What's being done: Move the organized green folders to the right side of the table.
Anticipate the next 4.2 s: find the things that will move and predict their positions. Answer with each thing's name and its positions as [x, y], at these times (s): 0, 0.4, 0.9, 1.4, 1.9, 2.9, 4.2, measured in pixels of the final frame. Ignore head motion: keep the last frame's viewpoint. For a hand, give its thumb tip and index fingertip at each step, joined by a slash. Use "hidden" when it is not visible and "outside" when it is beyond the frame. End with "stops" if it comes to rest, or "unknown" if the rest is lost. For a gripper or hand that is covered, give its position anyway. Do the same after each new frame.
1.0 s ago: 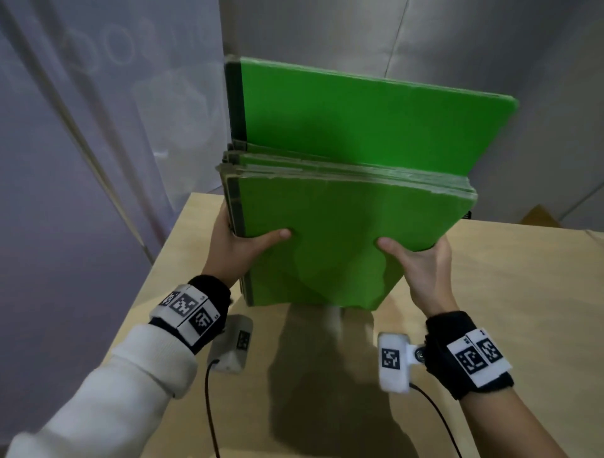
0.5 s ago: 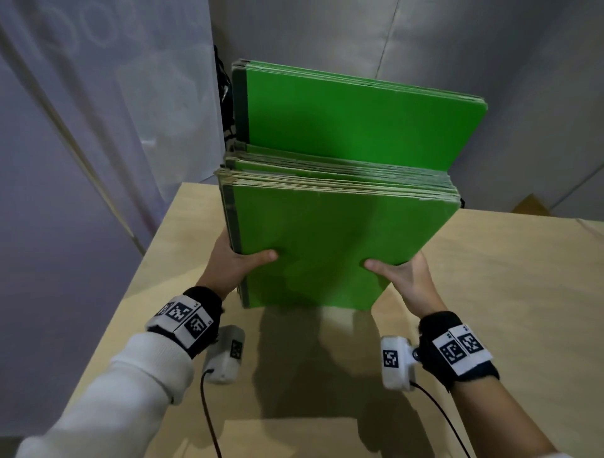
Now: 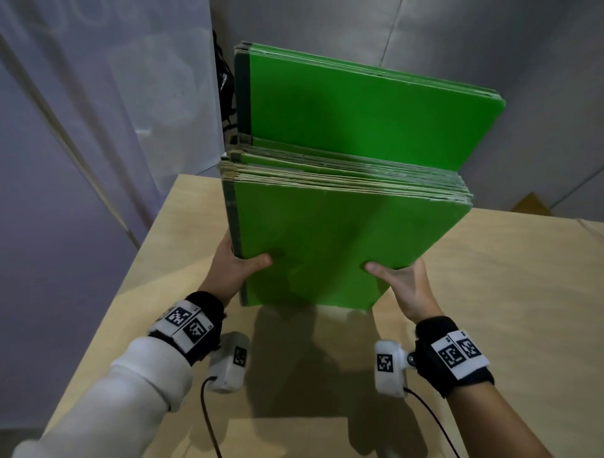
stack of green folders: [340, 196] [339, 195] [337, 192] [324, 194] [322, 226] [479, 289] [550, 276]
left hand: [278, 260]/[262, 223] [282, 251]/[264, 218] [281, 264]/[267, 229] [284, 235]/[259, 223] [277, 251]/[258, 252] [446, 307]/[422, 305] [554, 293]/[493, 292]
right hand: [365, 267]/[377, 243] [358, 261]/[380, 235] [349, 282]/[368, 253] [349, 267]/[365, 241] [355, 282]/[366, 264] [527, 318]/[516, 305] [592, 295]/[599, 299]

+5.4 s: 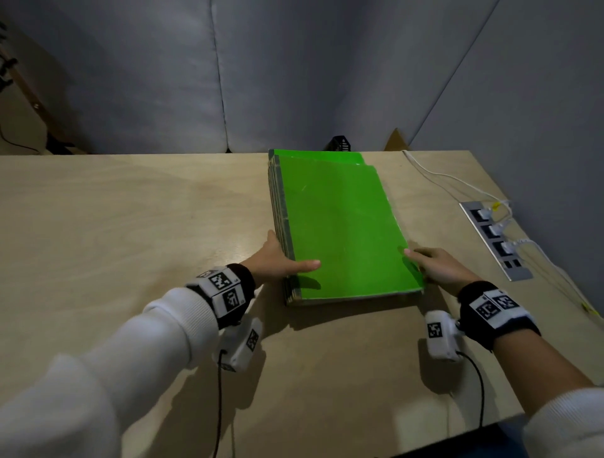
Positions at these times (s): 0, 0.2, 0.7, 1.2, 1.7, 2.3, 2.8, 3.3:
left hand: [314, 262]/[268, 234] [329, 295]/[270, 246] [317, 308]/[270, 253] [290, 299]/[284, 274] [295, 306]/[287, 283] [313, 311]/[303, 253] [298, 303]/[280, 245] [290, 301]/[281, 246]
right hand: [402, 250]/[405, 255] [412, 263]/[410, 263] [403, 289]/[401, 268] [404, 298]/[408, 272] [405, 298]/[407, 270] [399, 298]/[406, 276] [404, 300]/[409, 280] [405, 300]/[407, 276]

